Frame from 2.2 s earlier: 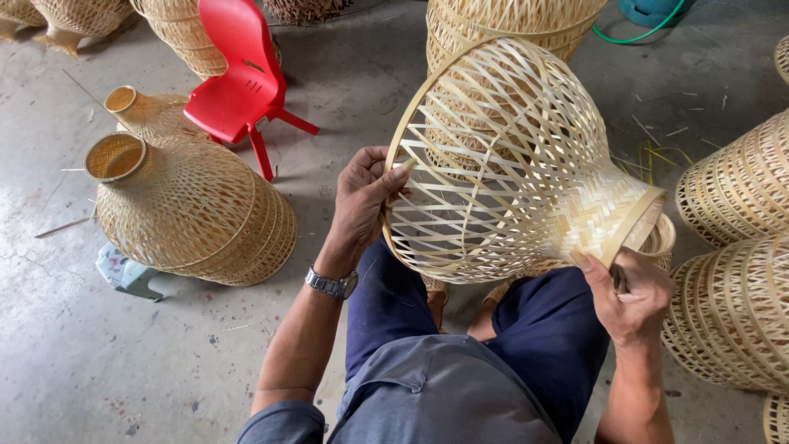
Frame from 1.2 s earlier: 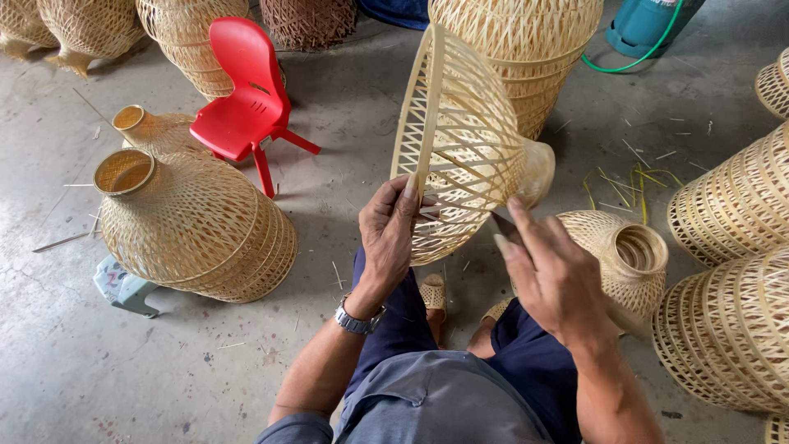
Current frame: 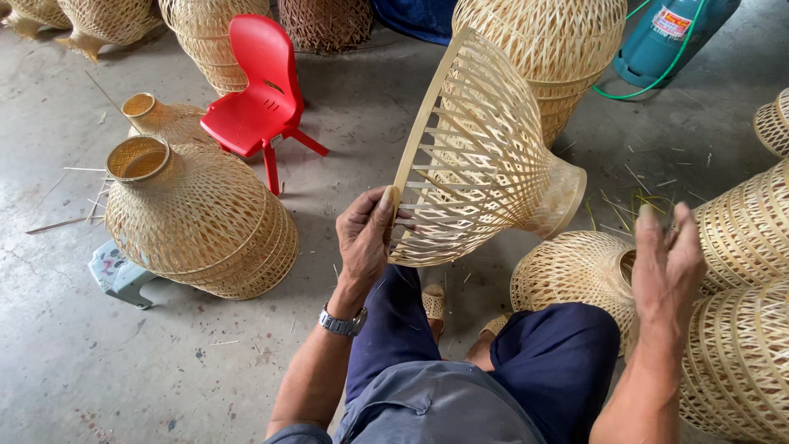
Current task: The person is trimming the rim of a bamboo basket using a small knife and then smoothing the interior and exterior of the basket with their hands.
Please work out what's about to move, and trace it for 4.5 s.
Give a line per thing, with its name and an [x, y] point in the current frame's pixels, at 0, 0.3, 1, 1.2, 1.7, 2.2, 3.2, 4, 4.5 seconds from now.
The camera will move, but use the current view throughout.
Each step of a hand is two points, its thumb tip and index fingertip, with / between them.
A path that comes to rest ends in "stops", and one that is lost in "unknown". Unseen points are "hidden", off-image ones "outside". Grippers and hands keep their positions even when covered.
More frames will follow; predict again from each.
woven bamboo basket with narrow neck: [478, 158] [486, 156] [494, 171] [498, 170] [501, 167] [503, 165] [501, 174] [507, 174] [513, 176]
small knife with wooden handle: [669, 241] [609, 280] [614, 265] [616, 263] [622, 265] [619, 265] [611, 257] [620, 212] [583, 196]
left hand: [385, 201]/[398, 190] [376, 203]/[390, 192] [391, 197]/[397, 186] [392, 199]/[400, 183] [389, 206]/[398, 187] [390, 193]/[396, 183] [384, 171]/[392, 167] [462, 225]/[465, 204] [463, 230]/[460, 220]
right hand: [652, 216]/[667, 210] [590, 230]/[590, 218] [591, 230]/[592, 222] [595, 229]/[598, 220] [598, 230]/[601, 226] [589, 232]/[596, 228] [576, 232]/[584, 223] [580, 196]/[600, 199] [551, 194]/[577, 188]

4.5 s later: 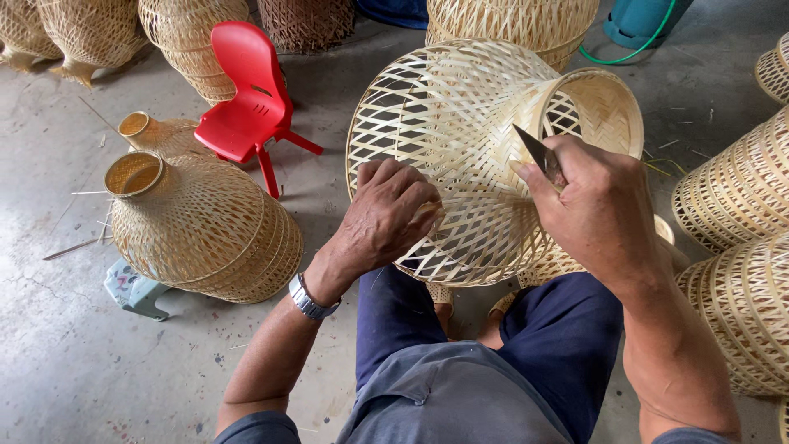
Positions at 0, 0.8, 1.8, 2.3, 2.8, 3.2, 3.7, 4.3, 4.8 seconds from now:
woven bamboo basket with narrow neck: [481, 154] [475, 162] [464, 164] [466, 162] [473, 158] [470, 165] [468, 164] [470, 153] [465, 143]
small knife with wooden handle: [549, 166] [537, 160] [568, 151] [566, 151] [547, 153] [544, 155] [553, 154] [583, 151] [588, 171]
left hand: [440, 214]/[435, 203] [433, 222]/[442, 203] [371, 192]/[326, 155] [420, 210]/[410, 189] [444, 210]/[449, 196] [441, 215]/[449, 198] [425, 215]/[428, 193] [384, 191]/[333, 154] [375, 191]/[300, 158]
right hand: [518, 168]/[543, 159] [506, 167]/[527, 150] [528, 149]/[550, 143] [529, 150]/[551, 149] [513, 160]/[538, 156] [513, 160]/[535, 151] [521, 153]/[546, 156] [545, 147]/[564, 149] [549, 156]/[563, 152]

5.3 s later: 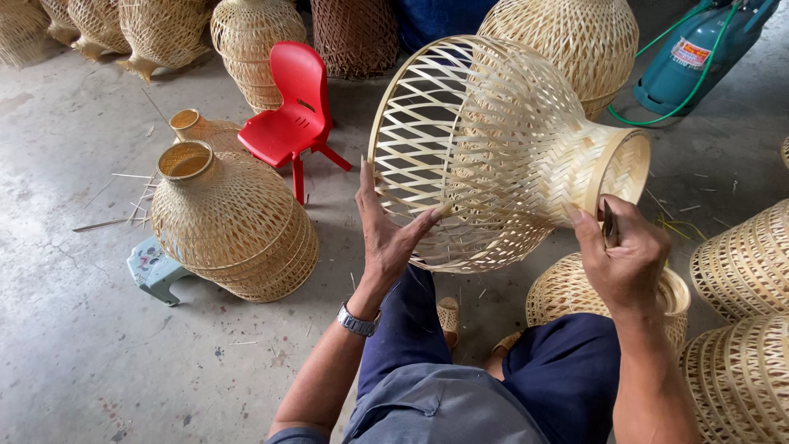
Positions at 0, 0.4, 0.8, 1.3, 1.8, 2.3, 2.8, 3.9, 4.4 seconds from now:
woven bamboo basket with narrow neck: [496, 158] [495, 172] [485, 190] [452, 173] [455, 177] [449, 189] [454, 218] [447, 252] [449, 251]
small knife with wooden handle: [609, 227] [621, 233] [638, 210] [489, 242] [486, 245] [608, 305] [596, 251] [582, 242] [586, 238]
left hand: [441, 213]/[361, 160] [353, 181]/[387, 173] [388, 199]/[419, 169] [403, 200]/[421, 174] [412, 208]/[428, 179] [394, 209]/[417, 185] [368, 236]/[412, 199] [348, 263]/[427, 243] [354, 261]/[431, 243]
right hand: [575, 209]/[590, 205] [586, 217]/[600, 212] [607, 207]/[634, 186] [477, 248]/[498, 200] [474, 244]/[483, 205] [615, 204]/[629, 178] [553, 205]/[563, 208] [541, 227]/[550, 227] [547, 219]/[566, 214]

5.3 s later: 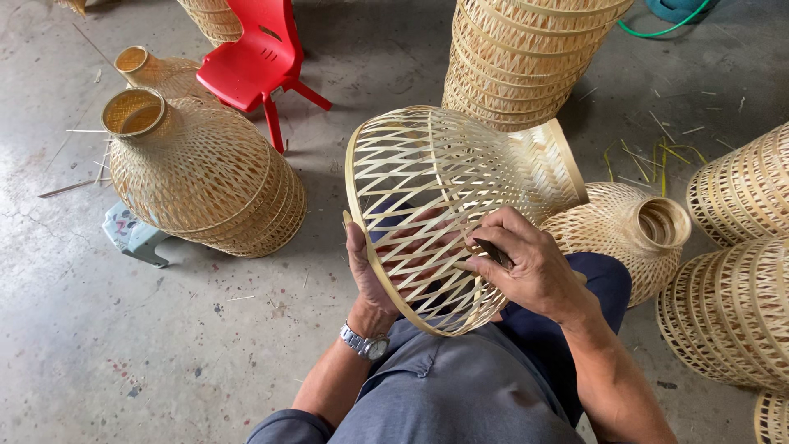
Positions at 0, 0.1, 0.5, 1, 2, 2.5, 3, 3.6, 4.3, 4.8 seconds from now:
woven bamboo basket with narrow neck: [454, 207] [453, 206] [455, 205] [453, 207] [462, 212] [466, 209] [465, 206] [483, 204] [451, 203] [445, 203]
small knife with wooden handle: [498, 255] [500, 252] [497, 246] [508, 249] [570, 239] [620, 187] [616, 185] [629, 175] [504, 254] [497, 262]
left hand: [351, 227]/[426, 202] [346, 227]/[428, 204] [346, 227]/[432, 204] [347, 233]/[436, 204] [350, 241]/[440, 213] [327, 246]/[444, 208] [330, 239]/[445, 197] [390, 231]/[442, 201] [390, 244]/[425, 224] [397, 261]/[423, 210]
right hand: [464, 268]/[465, 239] [466, 268]/[466, 229] [462, 268]/[464, 227] [470, 273]/[466, 226] [516, 228]/[533, 202] [573, 192]/[590, 194] [573, 189]/[584, 186] [584, 174]/[607, 173] [465, 254]/[479, 234] [460, 262]/[474, 241]

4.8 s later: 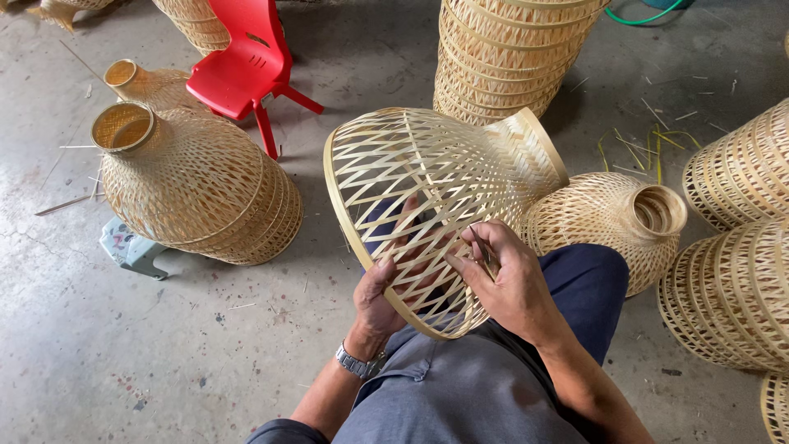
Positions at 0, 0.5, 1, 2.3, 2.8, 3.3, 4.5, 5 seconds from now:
woven bamboo basket with narrow neck: [434, 203] [425, 207] [427, 204] [410, 210] [413, 207] [405, 211] stops
small knife with wooden handle: [488, 259] [493, 260] [496, 266] [479, 273] [479, 274] [490, 287] [482, 284] [481, 281]
left hand: [388, 263]/[412, 212] [396, 282]/[412, 218] [399, 288]/[416, 239] [389, 301]/[419, 245] [399, 305]/[416, 224] [387, 302]/[408, 224] [391, 314]/[384, 226] [393, 314]/[388, 228]
right hand: [452, 261]/[465, 240] [454, 267]/[462, 233] [458, 276]/[464, 243] [441, 286]/[447, 230] [440, 292]/[443, 240] [428, 312]/[438, 227] [413, 306]/[433, 217] [415, 316]/[432, 221]

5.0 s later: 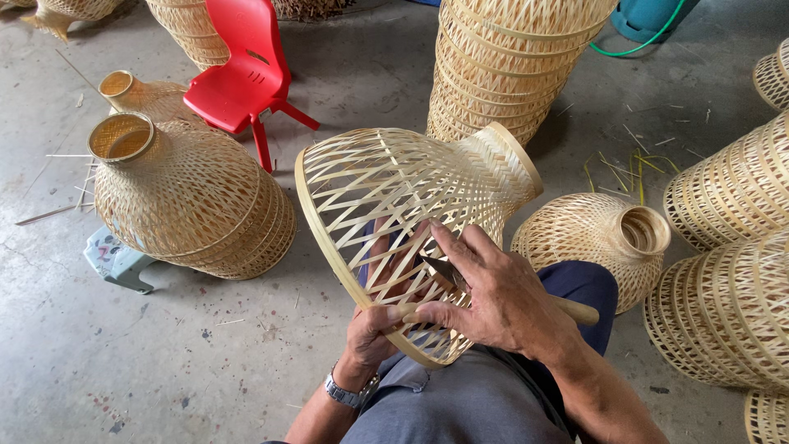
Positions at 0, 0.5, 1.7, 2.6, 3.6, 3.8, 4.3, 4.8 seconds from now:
woven bamboo basket with narrow neck: [409, 220] [417, 218] [446, 218] [449, 218] [453, 211] stops
small knife with wooden handle: [483, 284] [475, 273] [589, 183] [582, 190] [505, 290] [504, 294] [505, 292] [498, 269]
left hand: [396, 315]/[391, 231] [396, 318]/[399, 243] [343, 203]/[391, 164] [358, 217]/[418, 192] [383, 248]/[420, 217] [385, 249]/[418, 222] [382, 252]/[413, 224] [381, 251]/[419, 215]
right hand: [418, 318]/[435, 225] [429, 312]/[445, 221] [543, 188]/[560, 179] [539, 188]/[555, 185] [465, 270]/[465, 234] [465, 278]/[468, 237] [464, 282]/[463, 240] [450, 278]/[465, 217]

